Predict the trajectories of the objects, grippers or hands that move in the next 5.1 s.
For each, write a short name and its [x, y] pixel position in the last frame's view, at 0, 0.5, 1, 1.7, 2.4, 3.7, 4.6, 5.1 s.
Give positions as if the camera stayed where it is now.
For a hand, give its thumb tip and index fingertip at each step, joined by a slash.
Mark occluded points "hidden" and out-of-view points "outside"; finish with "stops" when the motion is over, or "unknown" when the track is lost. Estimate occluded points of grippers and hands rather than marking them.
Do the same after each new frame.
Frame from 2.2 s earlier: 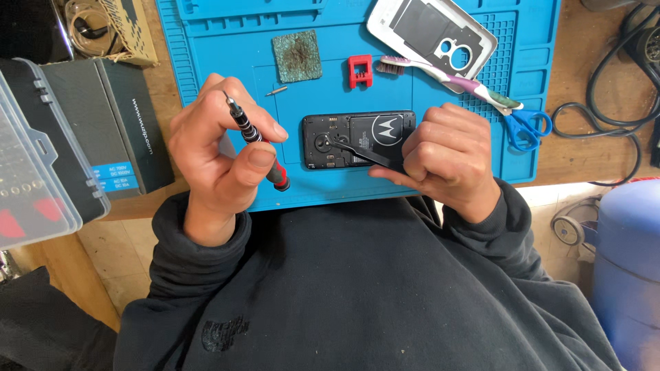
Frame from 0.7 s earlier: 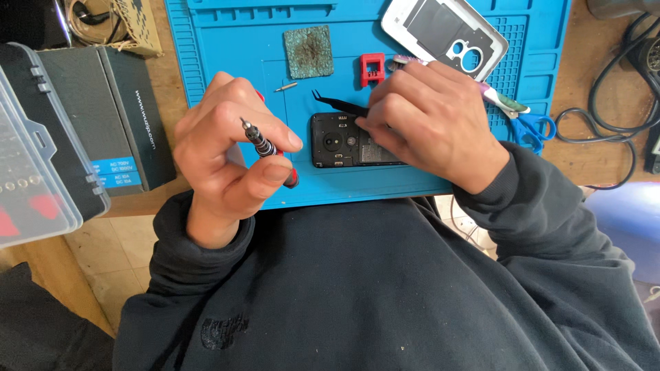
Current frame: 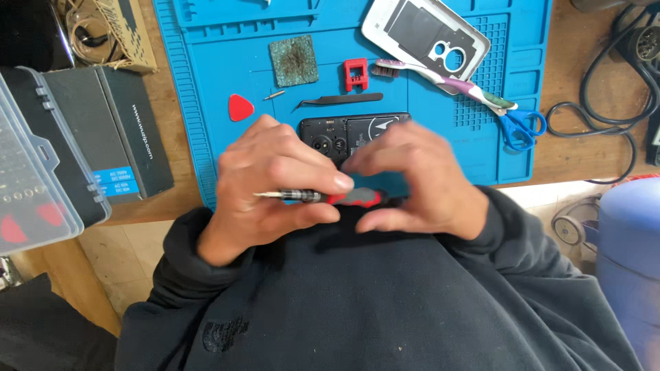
black Motorola phone without back cover: [355, 136] [357, 145] [356, 148] [360, 162] [291, 150] [308, 151] [308, 154] [311, 158]
red and gray precision screwdriver: [332, 197] [393, 134] [387, 136] [418, 136] [413, 129] [433, 104] [436, 136] [431, 143]
left hand: [338, 212]/[341, 185] [321, 177]/[310, 119] [322, 175]/[312, 122] [297, 191]/[252, 115] [218, 119]/[314, 64] [243, 109]/[336, 76] [236, 106]/[335, 78] [243, 108]/[341, 82]
right hand: [358, 231]/[355, 175] [376, 158]/[395, 119] [378, 160]/[390, 114] [397, 156]/[406, 150] [438, 136]/[390, 128] [462, 134]/[476, 116] [499, 154]/[498, 141] [487, 167]/[502, 147]

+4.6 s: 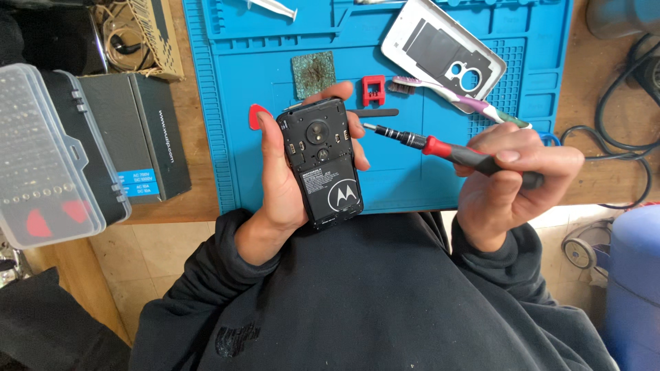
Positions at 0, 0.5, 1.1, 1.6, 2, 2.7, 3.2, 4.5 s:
black Motorola phone without back cover: [321, 163] [324, 167] [324, 165] [328, 166] [330, 165] [339, 165] [342, 164] [337, 165]
red and gray precision screwdriver: [449, 151] [443, 158] [435, 157] [437, 157] [435, 158] [427, 159] [423, 160] [437, 150]
left hand: [255, 114]/[351, 91] [261, 116]/[357, 95] [268, 120]/[353, 94] [279, 130]/[353, 99] [286, 136]/[354, 101] [304, 158]/[345, 96] [311, 153]/[349, 97] [304, 142]/[350, 100]
right hand: [512, 173]/[511, 159] [499, 185]/[515, 165] [494, 184]/[506, 167] [492, 184]/[503, 165] [487, 186]/[492, 167] [459, 176]/[460, 147] [444, 178]/[447, 179] [450, 197]/[479, 150]

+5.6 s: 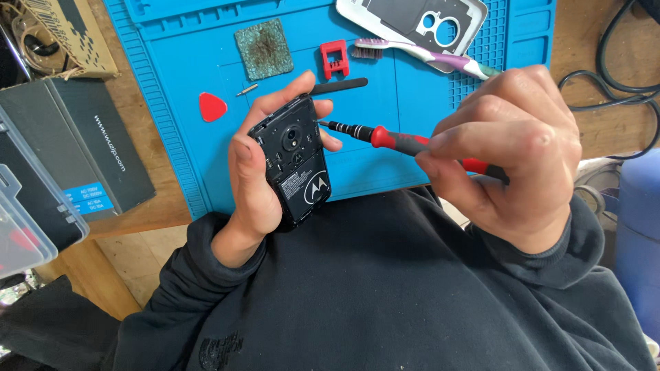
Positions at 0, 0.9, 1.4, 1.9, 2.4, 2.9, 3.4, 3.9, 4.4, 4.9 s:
red and gray precision screwdriver: [397, 141] [394, 140] [399, 138] [394, 138] [394, 139] [394, 140] [387, 142] [393, 143] [390, 144] [488, 129]
left hand: [243, 146]/[308, 85] [239, 144]/[305, 84] [242, 146]/[307, 85] [240, 143]/[304, 85] [241, 146]/[304, 85] [241, 145]/[304, 85] [235, 143]/[298, 84] [247, 147]/[305, 87] [231, 139]/[299, 82] [229, 123]/[301, 81]
right hand: [420, 148]/[429, 154] [414, 156]/[427, 167] [422, 141]/[431, 142] [416, 154]/[435, 162] [413, 207]/[432, 159] [414, 152]/[437, 166] [408, 166]/[431, 176] [416, 159]/[431, 168] [414, 161]/[431, 185] [551, 140]/[598, 114]

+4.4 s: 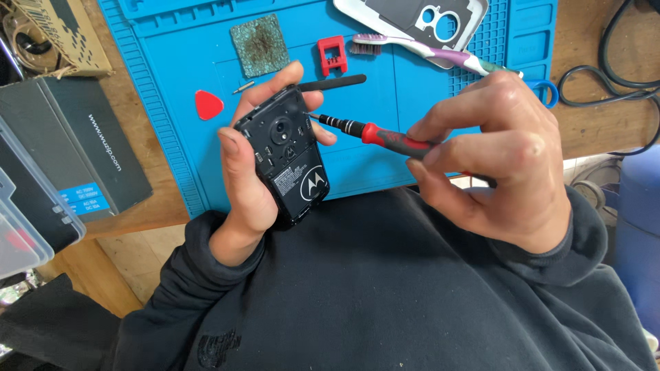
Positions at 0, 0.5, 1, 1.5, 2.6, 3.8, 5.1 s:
black Motorola phone without back cover: [285, 157] [289, 153] [307, 170] [319, 155] [311, 160] [280, 126] [283, 127]
red and gray precision screwdriver: [388, 139] [487, 123] [486, 125] [441, 112] [445, 117] [390, 152] [364, 157]
left hand: [224, 134]/[294, 76] [222, 118]/[297, 75] [329, 148]/[319, 125] [345, 161]/[330, 92] [309, 167]/[324, 118] [310, 136]/[326, 111] [314, 144]/[323, 125]
right hand: [412, 156]/[430, 180] [551, 133]/[600, 107] [544, 120]/[597, 99] [483, 97]/[520, 80] [505, 101]/[536, 87] [403, 176]/[450, 166] [366, 168]/[387, 156]

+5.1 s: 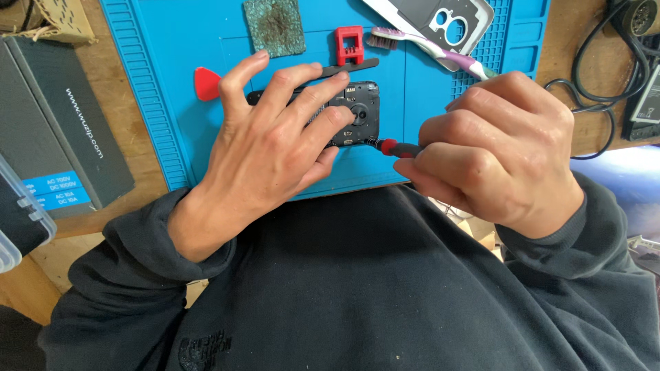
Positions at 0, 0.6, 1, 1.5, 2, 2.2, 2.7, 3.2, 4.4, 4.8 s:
black Motorola phone without back cover: [316, 114] [315, 114] [316, 115] [302, 106] stops
left hand: [325, 136]/[342, 116] [325, 136]/[338, 117] [326, 137]/[337, 117] [387, 184]/[405, 138] [399, 146]/[393, 123] [414, 146]/[407, 124] [315, 93]/[316, 83] [313, 102]/[315, 93] stops
right hand: [402, 160]/[425, 148] [411, 150]/[444, 154] [409, 159]/[438, 160] [404, 287]/[342, 142] [307, 343]/[216, 136] [294, 312]/[213, 113] [293, 303]/[243, 110] [293, 307]/[235, 111] [303, 297]/[242, 85] [287, 283]/[229, 67]

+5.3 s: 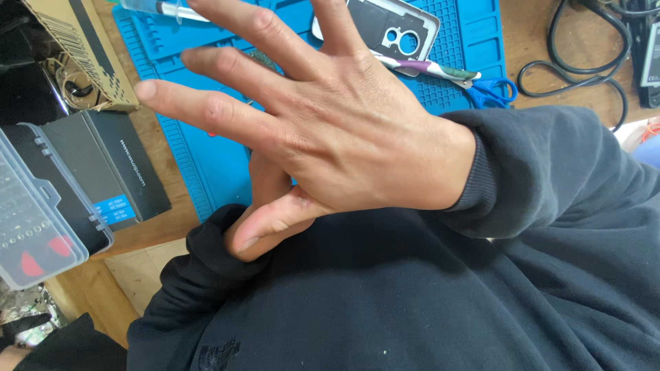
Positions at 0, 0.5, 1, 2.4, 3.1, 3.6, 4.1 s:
red and gray precision screwdriver: hidden hidden [348, 158] [328, 174] [318, 194] stops
black curved tweezers: [307, 99] [307, 99] [307, 99] [307, 99] [307, 99] [307, 103] [339, 86]
left hand: [349, 171]/[357, 155] [369, 175]/[378, 166] [341, 166]/[346, 169] [323, 189]/[325, 190] [315, 228]/[322, 209] [318, 223]/[324, 211] [323, 223]/[326, 213]

